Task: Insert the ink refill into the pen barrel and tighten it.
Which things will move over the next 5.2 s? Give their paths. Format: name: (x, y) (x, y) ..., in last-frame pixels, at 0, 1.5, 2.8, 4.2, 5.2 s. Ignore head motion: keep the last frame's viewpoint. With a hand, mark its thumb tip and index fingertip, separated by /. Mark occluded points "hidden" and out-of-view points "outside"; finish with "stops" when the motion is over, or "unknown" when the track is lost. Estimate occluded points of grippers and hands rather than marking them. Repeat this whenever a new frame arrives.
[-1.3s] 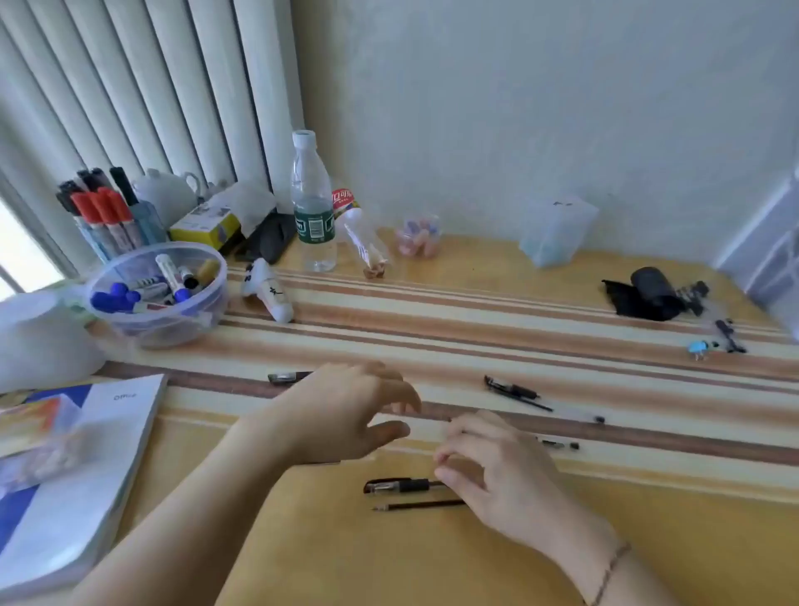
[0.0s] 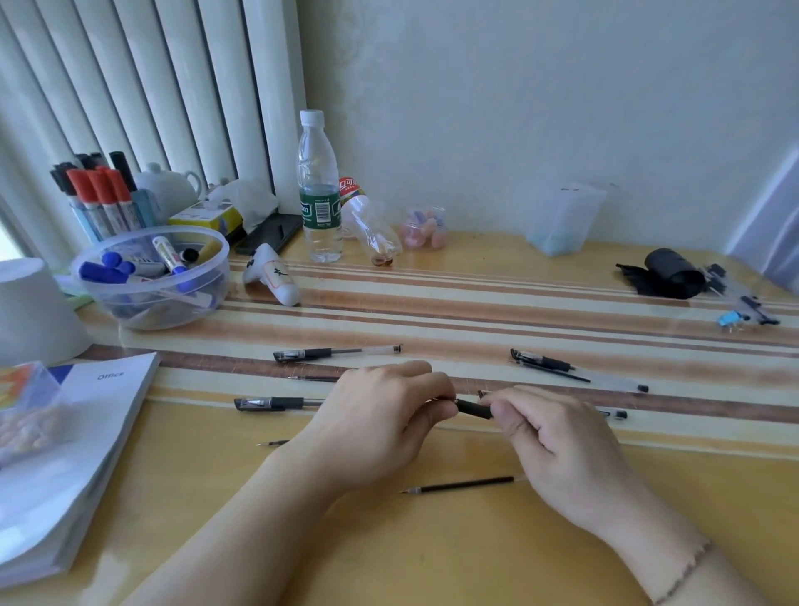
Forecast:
black gel pen with clear barrel: (499, 415) (571, 376) (537, 467) (550, 418) (520, 420)
black ink refill: (472, 484) (472, 484) (373, 311) (441, 405) (476, 403)
black ink refill: hidden (433, 346) (462, 473) (454, 447) (454, 447)
left hand: (456, 400)/(451, 406) (385, 331)/(380, 360) (331, 318)/(339, 323) (397, 390)/(403, 400) (454, 397)/(443, 383)
right hand: (492, 400)/(484, 422) (551, 387)/(555, 383) (497, 476)/(503, 480) (524, 430)/(515, 415) (497, 425)/(490, 412)

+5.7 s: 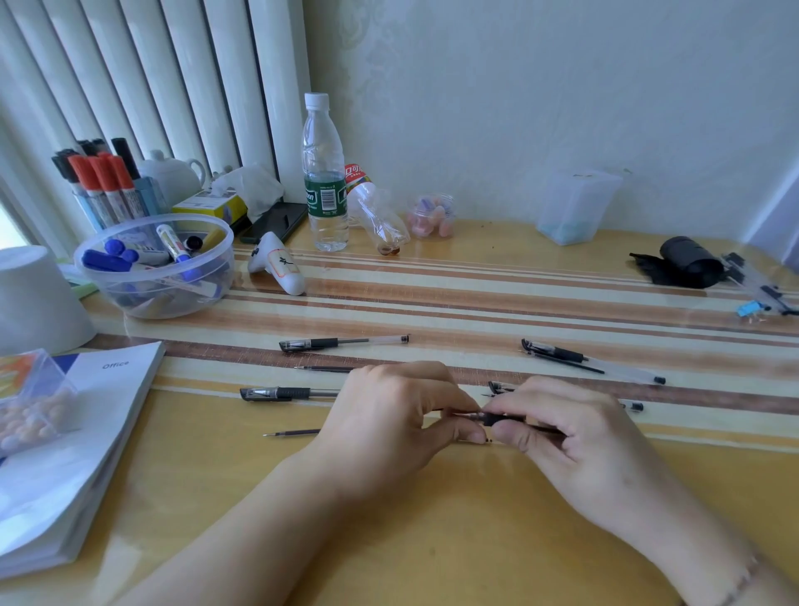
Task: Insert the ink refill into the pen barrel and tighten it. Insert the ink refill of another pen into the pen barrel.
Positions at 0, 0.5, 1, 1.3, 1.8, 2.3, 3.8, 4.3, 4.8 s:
black gel pen with clear barrel: (531, 425) (522, 420) (523, 427) (511, 431) (530, 393) (522, 398) (466, 477) (471, 460) (470, 453)
black gel pen with clear barrel: (316, 394) (316, 394) (316, 394) (316, 394) (316, 394) (316, 394) (316, 394) (320, 404) (354, 374)
clear pen cap with black clip: hidden hidden hidden hidden (443, 376) (456, 390) (401, 486) (406, 461) (407, 450)
left hand: (492, 425)/(482, 412) (478, 407)/(468, 394) (477, 414)/(469, 398) (482, 413)/(475, 413) (433, 385)/(461, 355) (462, 396)/(476, 376) (360, 424)/(371, 388) (340, 424)/(345, 398) (358, 380)/(363, 381)
right hand: (490, 422)/(478, 412) (496, 437)/(511, 425) (491, 435)/(508, 433) (505, 431)/(516, 452) (525, 403)/(508, 385) (522, 409)/(502, 388) (472, 481)/(466, 478) (474, 471)/(467, 463) (466, 459)/(459, 446)

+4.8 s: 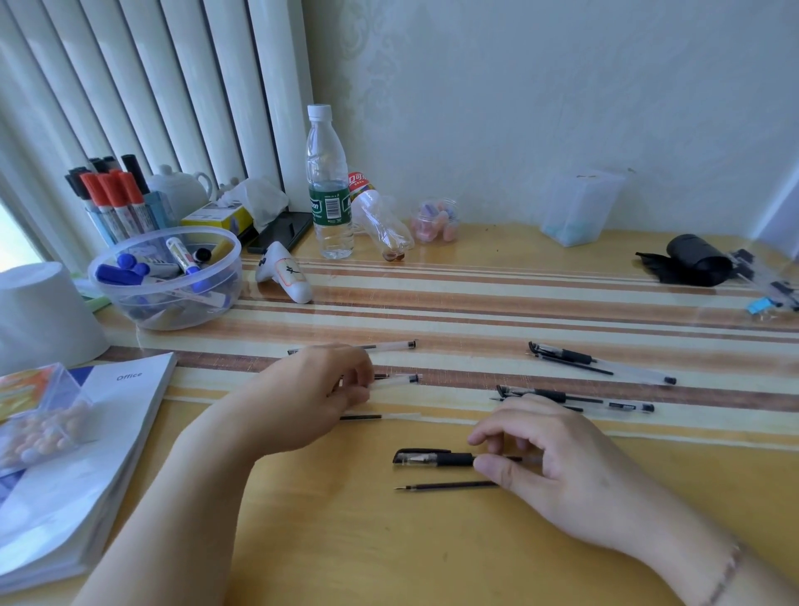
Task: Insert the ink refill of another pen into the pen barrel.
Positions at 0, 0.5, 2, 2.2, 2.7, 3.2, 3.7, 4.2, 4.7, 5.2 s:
black gel pen with clear barrel: (362, 381) (479, 398) (492, 381) (491, 396) (496, 392) (518, 398) (623, 360) (575, 407) (564, 410) (405, 434)
black ink refill: (356, 417) (356, 417) (356, 417) (356, 417) (356, 417) (356, 417) (356, 417) (356, 417) (348, 460) (237, 327)
black ink refill: hidden hidden hidden hidden hidden hidden (450, 362) (468, 380) (458, 399) (349, 428)
left hand: (366, 386)/(371, 388) (473, 407)/(484, 402) (459, 390)/(444, 395) (450, 378)/(434, 398) (446, 372)/(413, 410) (450, 372)/(426, 413) (404, 346)/(395, 378) (416, 368)/(407, 381) (342, 461)/(343, 442) (212, 344)/(217, 354)
right hand: (476, 464)/(468, 451) (511, 408)/(484, 395) (551, 369)/(534, 381) (534, 387)/(509, 407) (517, 404)/(540, 405) (516, 417)/(528, 404) (571, 355)/(564, 372) (533, 391)/(515, 406) (530, 383)/(513, 403) (410, 424)/(396, 425)

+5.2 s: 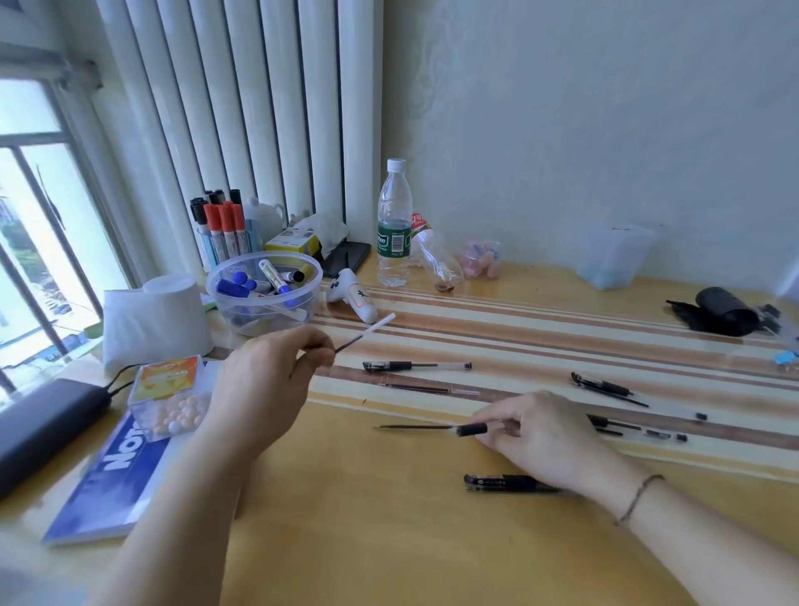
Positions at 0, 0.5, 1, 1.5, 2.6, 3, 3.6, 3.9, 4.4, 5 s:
black gel pen with clear barrel: (497, 427) (604, 362) (604, 401) (597, 411) (579, 419) (585, 399) (589, 392) (578, 409) (570, 414) (561, 416)
black ink refill: (356, 337) (485, 374) (509, 386) (508, 393) (519, 402) (535, 366) (562, 360) (541, 392) hidden hidden
black ink refill: (431, 427) (455, 458) stops
left hand: (325, 350)/(330, 358) (458, 366)/(465, 370) (472, 377)/(474, 384) (477, 379)/(478, 388) (495, 389)/(487, 399) (499, 378)/(479, 365) (509, 384)/(495, 372) (522, 395)/(501, 380) (533, 414)/(515, 398) (530, 421)/(512, 396)
right hand: (476, 430)/(464, 431) (589, 363)/(570, 352) (564, 398)/(547, 391) (556, 408)/(540, 404) (546, 416)/(530, 409) (557, 390)/(546, 391) (570, 382)/(548, 383) (550, 407)/(536, 399) (542, 414)/(526, 397) (541, 426)/(552, 417)

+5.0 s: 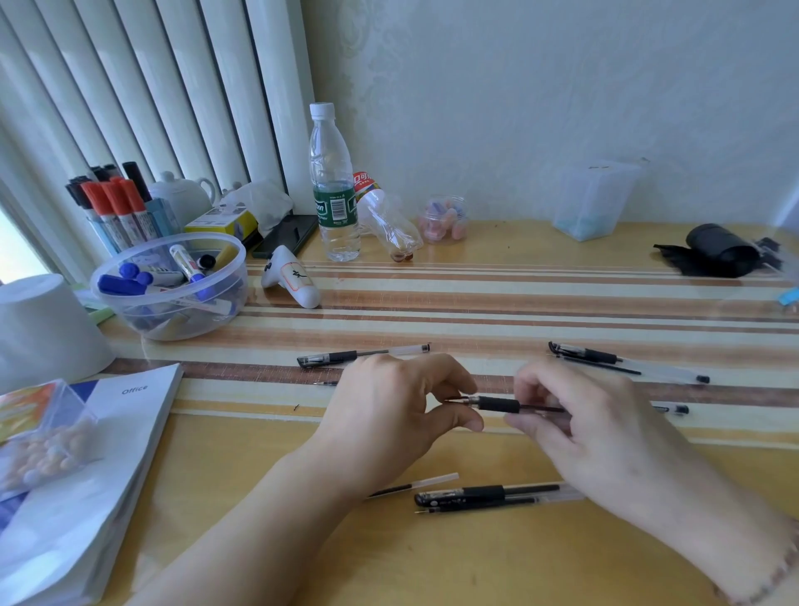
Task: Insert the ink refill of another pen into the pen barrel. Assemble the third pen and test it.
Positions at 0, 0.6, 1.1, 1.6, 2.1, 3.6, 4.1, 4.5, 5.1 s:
black gel pen with clear barrel: (531, 407) (522, 411) (538, 379) (531, 379) (517, 392) (384, 447) (351, 439) (321, 432) (321, 432)
black gel pen with clear barrel: hidden hidden hidden hidden hidden (596, 402) (596, 383) (556, 389) (573, 386)
clear pen cap with black clip: hidden hidden hidden (432, 394) (447, 409) hidden hidden (285, 445) (285, 445)
left hand: (492, 417)/(469, 387) (486, 417)/(462, 375) (404, 394)/(449, 320) (441, 389)/(440, 267) (459, 409)/(468, 282) (367, 437)/(367, 424) (484, 380)/(473, 335) (550, 385)/(537, 390) (507, 363)/(486, 395)
right hand: (508, 421)/(519, 409) (508, 427)/(519, 417) (526, 394)/(523, 387) (539, 387)/(517, 372) (528, 390)/(504, 384) (585, 407)/(582, 395) (583, 380)/(583, 386) (548, 378)/(553, 409) (545, 401)/(551, 392)

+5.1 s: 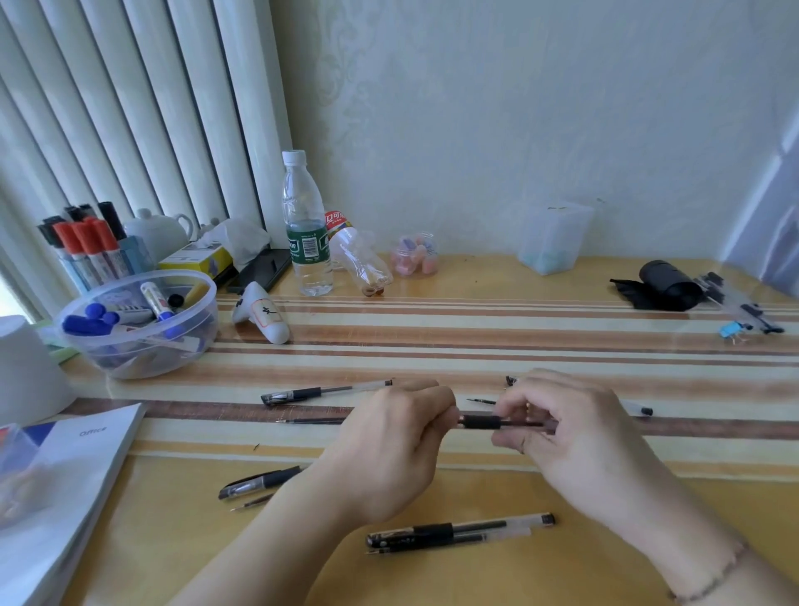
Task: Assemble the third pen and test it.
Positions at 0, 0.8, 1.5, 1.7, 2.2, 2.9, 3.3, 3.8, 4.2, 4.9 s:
black gel pen with clear barrel: (514, 424) (542, 405) (583, 389) (581, 391) (548, 400) (545, 413) (573, 383) (570, 389) (568, 391) (507, 431)
black ink refill: hidden (461, 401) (487, 462) (502, 470) (504, 452) (477, 417) (461, 382) (467, 387) (468, 393) hidden
black ink refill: (487, 402) (487, 402) (534, 401) (532, 401) (489, 404) (507, 395) stops
left hand: (454, 402)/(433, 434) (416, 394)/(416, 406) (443, 441)/(448, 434) (446, 446)/(457, 438) (424, 404)/(431, 399) (435, 415)/(442, 407) (412, 390)/(422, 393) (415, 393)/(427, 396) (417, 397)/(427, 398) (463, 422)/(464, 379)
right hand: (492, 438)/(495, 429) (531, 421)/(535, 423) (557, 401)/(564, 408) (558, 401)/(564, 409) (529, 404)/(522, 405) (531, 415)/(519, 419) (557, 363)/(535, 375) (542, 395)/(518, 382) (542, 394)/(512, 386) (478, 445)/(492, 431)

